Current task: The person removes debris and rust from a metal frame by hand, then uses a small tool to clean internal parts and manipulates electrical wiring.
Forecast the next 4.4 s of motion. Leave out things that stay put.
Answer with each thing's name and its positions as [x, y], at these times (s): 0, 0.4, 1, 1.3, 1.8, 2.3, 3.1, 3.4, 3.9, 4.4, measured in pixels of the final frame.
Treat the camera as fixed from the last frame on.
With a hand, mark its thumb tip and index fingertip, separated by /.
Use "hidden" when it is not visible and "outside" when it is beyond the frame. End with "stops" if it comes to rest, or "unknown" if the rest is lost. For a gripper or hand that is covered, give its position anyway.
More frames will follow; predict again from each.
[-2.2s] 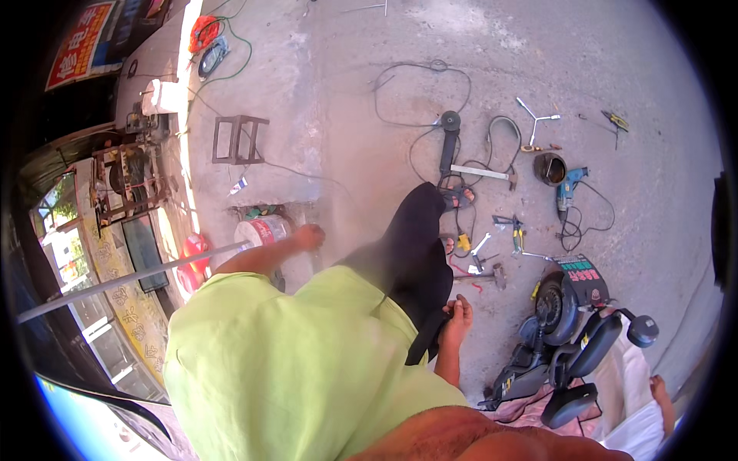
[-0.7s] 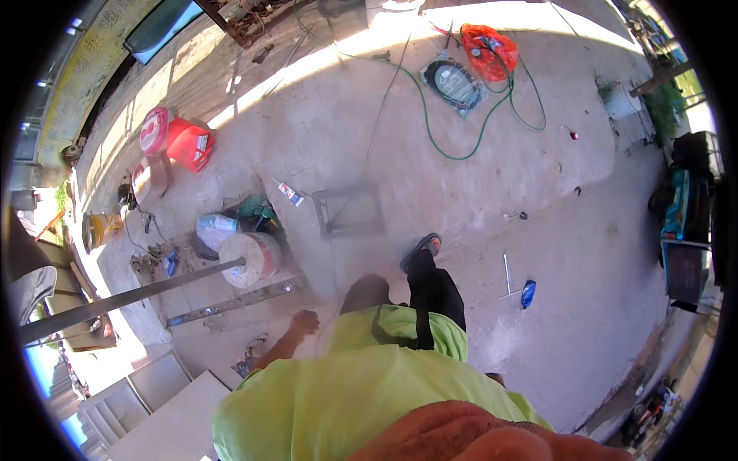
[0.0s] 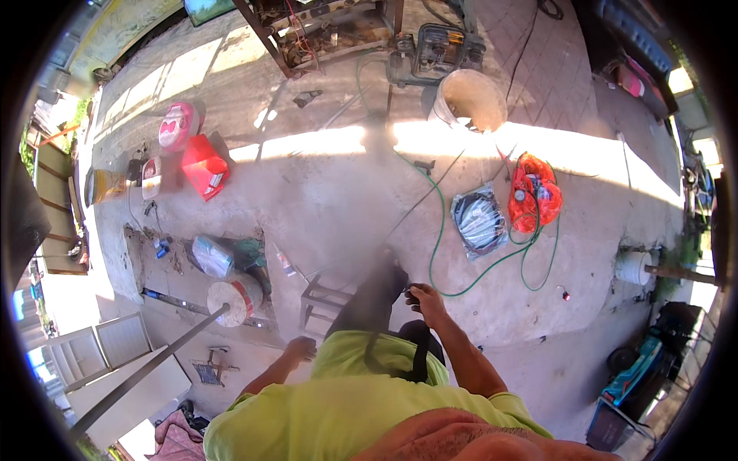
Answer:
small dark metal part: [409, 295] [397, 217] [377, 119] [363, 111] [359, 102] [362, 107] [360, 103] stops
left hand: [312, 343]/[314, 343] [304, 260]/[307, 259] [324, 123]/[325, 124] [350, 33]/[353, 33] outside outside outside outside outside outside
right hand: [413, 288]/[409, 288] [426, 194]/[422, 197] [376, 111]/[373, 114] [364, 105]/[362, 107] [362, 96]/[358, 99] [363, 100]/[358, 103] [362, 97]/[358, 99] stops

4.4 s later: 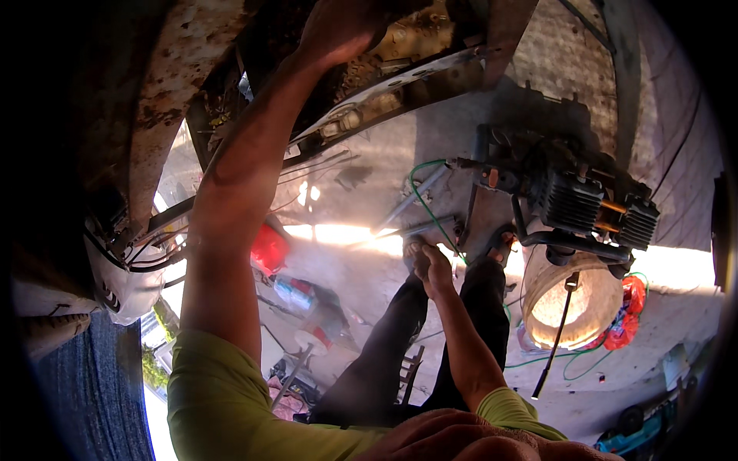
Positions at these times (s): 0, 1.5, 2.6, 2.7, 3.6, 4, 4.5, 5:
left hand: [382, 13]/outside [384, 94]/[380, 65] [368, 79]/[365, 72] [368, 80]/[365, 73] [404, 18]/outside [366, 33]/[368, 21] [400, 12]/[410, 1] outside

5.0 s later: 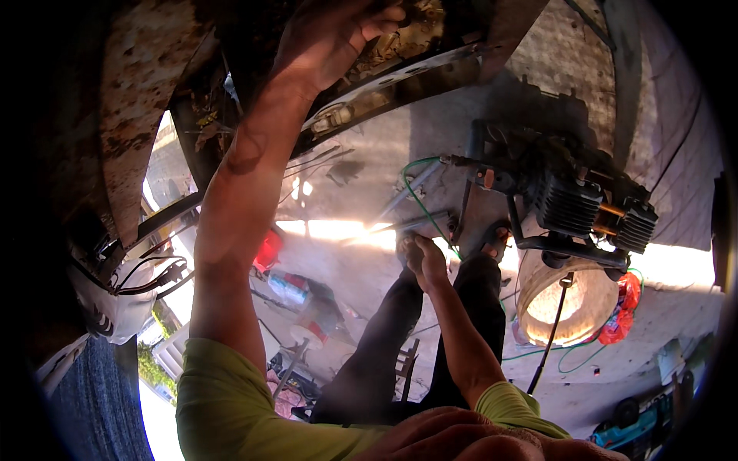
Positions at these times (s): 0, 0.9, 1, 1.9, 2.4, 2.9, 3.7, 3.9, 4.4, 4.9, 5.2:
small rusty screw: hidden [419, 119] [421, 144] hidden hidden hidden hidden hidden hidden hidden hidden
left hand: outside [413, 131]/[423, 118] [416, 154]/[423, 141] [404, 240]/[405, 232] [353, 55]/[350, 43] [344, 24]/[352, 5] [303, 42]/[293, 28] [315, 35]/[307, 23] [333, 46]/[328, 35] outside [371, 55]/[364, 31]

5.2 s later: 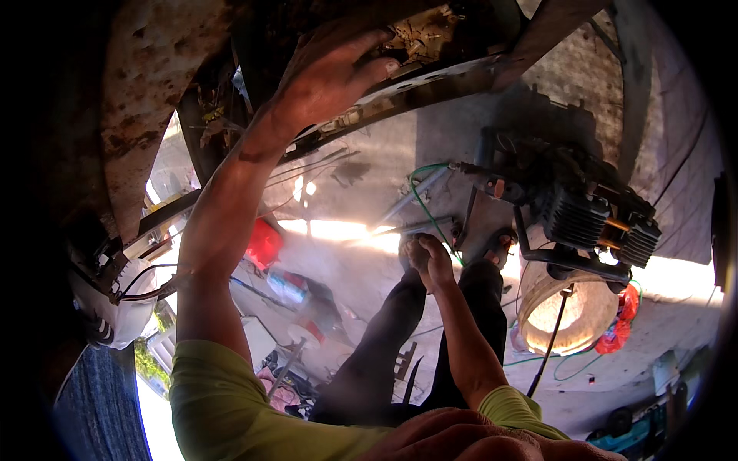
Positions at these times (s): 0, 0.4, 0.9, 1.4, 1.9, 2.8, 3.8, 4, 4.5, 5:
left hand: [390, 58]/[383, 34] [355, 66]/[343, 51] [337, 40]/[327, 29] outside [357, 55]/[359, 40] outside [370, 35]/[370, 15] [357, 41]/[356, 25] [353, 37]/[354, 21] [427, 0]/outside

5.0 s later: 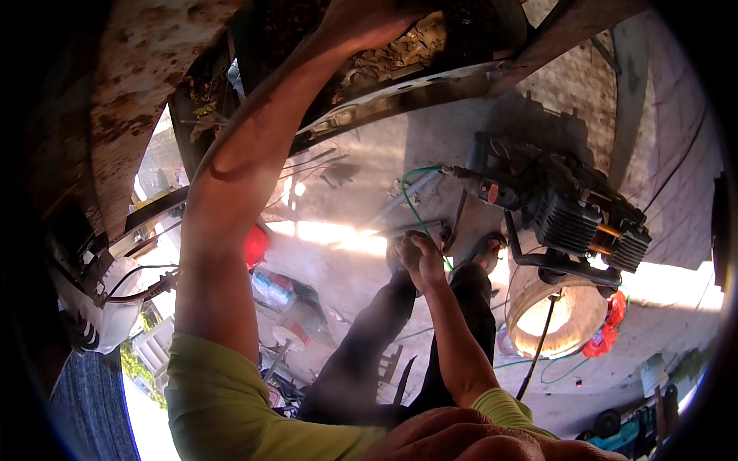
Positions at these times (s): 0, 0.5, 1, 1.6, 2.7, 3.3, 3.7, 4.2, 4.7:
small silver bolt: hidden hidden hidden hidden hidden hidden hidden [389, 39] [414, 70]
left hand: [433, 2]/outside outside outside [405, 7]/outside outside outside outside [362, 40]/[383, 9] [382, 75]/[412, 48]

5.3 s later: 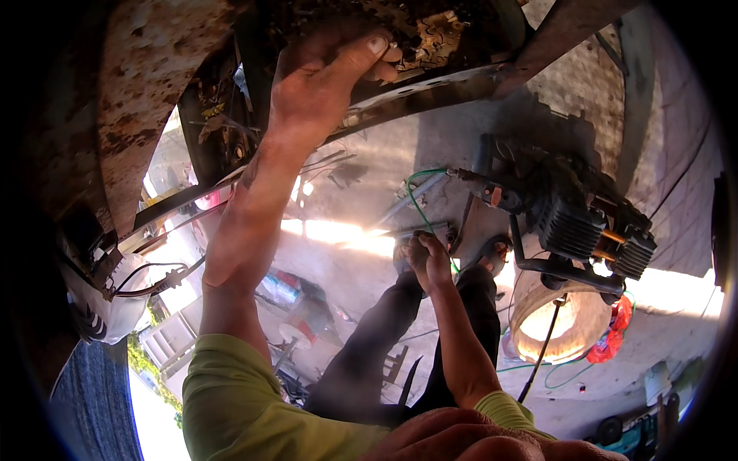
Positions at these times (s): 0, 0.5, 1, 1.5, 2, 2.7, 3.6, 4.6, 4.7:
small dark metal part: hidden hidden hidden hidden [418, 253] [433, 423] outside [390, 460] [397, 454]
left hand: [372, 41]/[383, 33] outside outside outside [321, 25]/[349, 22] [243, 298]/[243, 294] outside [342, 380]/[345, 368] [318, 347]/[322, 333]
right hand: [422, 236]/[419, 242] [425, 237]/[418, 242] [425, 236]/[419, 240] [427, 234]/[423, 238] [427, 237]/[421, 239] [442, 422]/[440, 418] outside [402, 459]/[404, 456] [407, 453]/[407, 449]

